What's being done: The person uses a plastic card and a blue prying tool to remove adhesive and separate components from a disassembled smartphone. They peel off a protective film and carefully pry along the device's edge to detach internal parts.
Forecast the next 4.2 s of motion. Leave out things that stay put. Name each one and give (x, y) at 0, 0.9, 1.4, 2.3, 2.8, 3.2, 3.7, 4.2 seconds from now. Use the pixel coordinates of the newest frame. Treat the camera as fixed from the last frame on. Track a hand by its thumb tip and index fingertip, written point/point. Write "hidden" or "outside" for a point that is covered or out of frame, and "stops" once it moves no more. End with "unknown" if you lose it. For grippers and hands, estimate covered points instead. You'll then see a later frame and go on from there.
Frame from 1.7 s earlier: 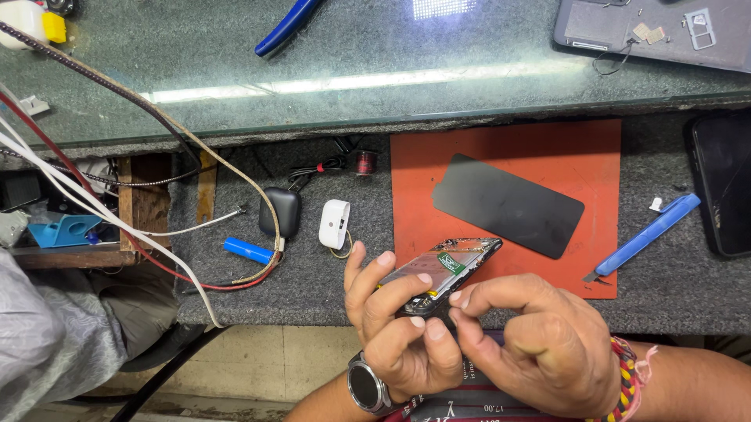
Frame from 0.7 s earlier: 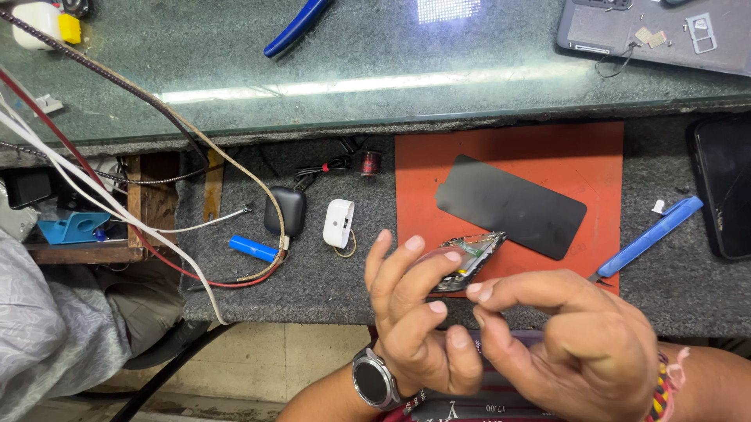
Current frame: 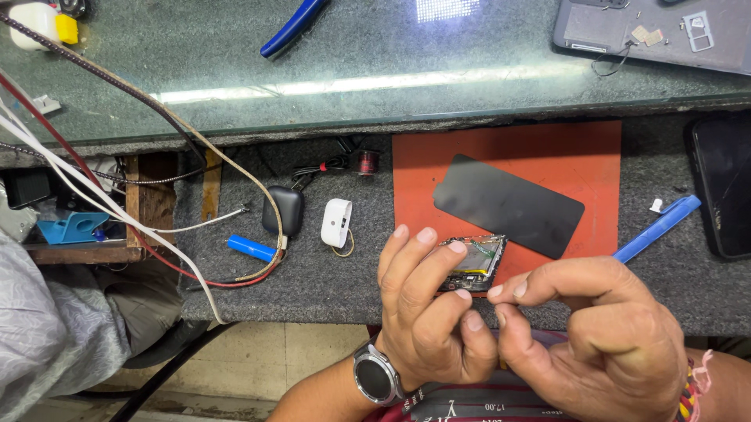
disassembled smartphone: (472, 261) (463, 266) (452, 260) (422, 231) (429, 226) (439, 223) (455, 218) (460, 215)
black plastic card with printed back: (508, 205) (508, 205) (508, 205) (508, 205) (501, 200) (551, 162) (578, 166) (578, 166)
left hand: (477, 309)/(461, 293) (467, 317)/(451, 305) (439, 305)/(425, 293) (362, 235)/(337, 238) (352, 232)/(346, 229) (361, 226)/(358, 225) (382, 226)/(383, 214) (445, 241)/(445, 214)
right hand: (501, 312)/(580, 319) (487, 313)/(558, 318) (478, 271)/(532, 285) (501, 259)/(536, 245) (516, 252)/(527, 185) (606, 195)/(614, 186) (525, 241)/(536, 217) (522, 234)/(530, 215)

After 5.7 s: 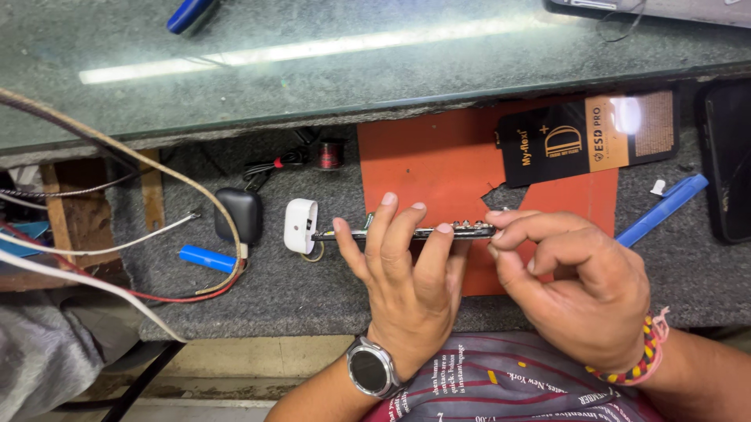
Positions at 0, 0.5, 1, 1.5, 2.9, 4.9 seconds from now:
disassembled smartphone: (411, 233) (426, 254) (444, 270) (453, 256) (448, 227) (445, 220)
left hand: (455, 244)/(444, 229) (473, 256)/(444, 271) (497, 277)/(450, 297) (514, 269)/(449, 278) (501, 240)/(397, 230) (509, 234)/(414, 215)
right hand: (505, 251)/(540, 260) (491, 294)/(537, 315) (501, 321)/(561, 343) (521, 313)/(589, 336) (566, 200)/(601, 141) unknown

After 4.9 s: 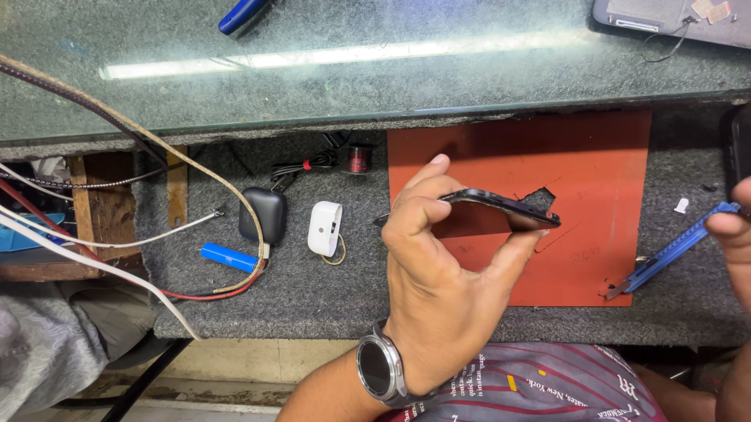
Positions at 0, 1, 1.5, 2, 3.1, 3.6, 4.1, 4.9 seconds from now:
disassembled smartphone: (475, 219) (476, 240) (475, 242) (476, 242) (471, 246) (468, 245) (464, 242) (423, 212)
left hand: (535, 235)/(447, 212) (537, 244)/(431, 250) (532, 248)/(475, 263) (533, 250)/(486, 260) (532, 255)/(487, 259) (524, 256)/(476, 249) (513, 253)/(475, 257) (480, 229)/(434, 217)

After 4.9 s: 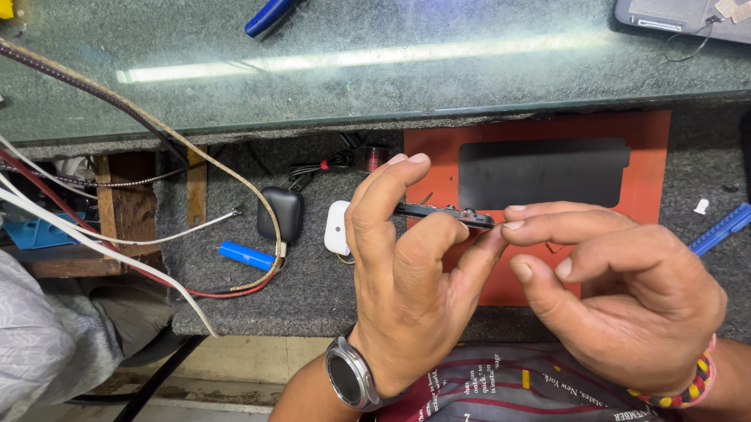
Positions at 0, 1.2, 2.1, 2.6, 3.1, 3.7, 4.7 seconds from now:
disassembled smartphone: (441, 215) (410, 209) (413, 206) (451, 213) (457, 216) (460, 210) (417, 208)
blue utility knife: (715, 233) (715, 233) (715, 233) (715, 233) (715, 233) (722, 273) (532, 274)
left hand: (496, 232)/(454, 218) (440, 228)/(380, 221) (373, 205)/(350, 208) (386, 203)/(368, 201) (378, 207)/(363, 205) (390, 205)/(375, 202) (397, 224)/(385, 218)
right hand: (522, 263)/(572, 259) (465, 222)/(435, 204) (460, 218)/(440, 201) (503, 234)/(500, 197) unknown

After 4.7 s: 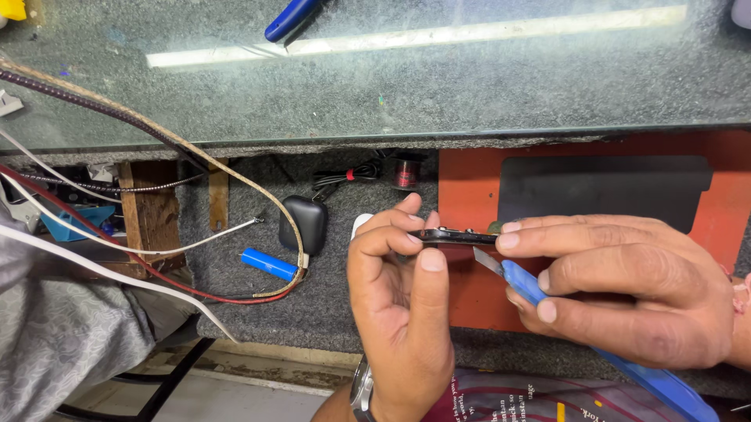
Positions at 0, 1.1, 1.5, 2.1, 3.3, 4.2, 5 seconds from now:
disassembled smartphone: (458, 237) (458, 244) (456, 245) (456, 248) (458, 255) (466, 261) (489, 262)
blue utility knife: (604, 349) (580, 350) (598, 345) (556, 339) (552, 352) (557, 352) (596, 369)
left hand: (433, 256)/(419, 247) (442, 270)/(423, 250) (440, 270)/(422, 254) (440, 274)/(426, 259) (447, 277)/(430, 263) (459, 284)/(443, 270) (486, 284)/(469, 283)
right hand: (528, 314)/(536, 303) (510, 313)/(529, 307) (523, 312)/(536, 299) (506, 312)/(528, 311) (505, 317)/(535, 324) (527, 332)/(552, 342) (575, 331)/(577, 317)

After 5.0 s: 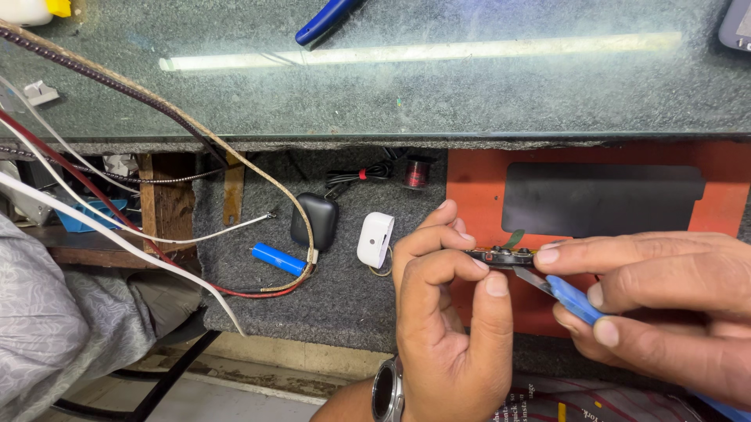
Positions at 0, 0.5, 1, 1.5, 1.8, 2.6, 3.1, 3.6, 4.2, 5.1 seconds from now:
disassembled smartphone: (501, 257) (535, 250) (544, 249) (549, 254) (515, 252) (492, 246) stops
blue utility knife: (610, 331) (639, 323) (656, 308) (691, 318) (675, 345) (628, 359) (619, 353) (613, 347) (626, 346) (657, 348)
left hand: (498, 277)/(482, 275) (534, 280)/(516, 266) (542, 282)/(523, 269) (543, 282)/(524, 273) (502, 275)/(485, 265) (467, 269)/(453, 254) (467, 269)/(454, 256) (467, 271)/(454, 257) (464, 267)/(453, 253) (462, 265)/(448, 254)
right hand: (582, 324)/(585, 310) (629, 325)/(623, 312) (663, 312)/(650, 297) (643, 314)/(681, 316) (596, 305)/(644, 314) (554, 318)/(576, 303) (562, 314)/(570, 301) (558, 301)/(577, 305) (573, 304)/(580, 284) (563, 296)/(589, 291)

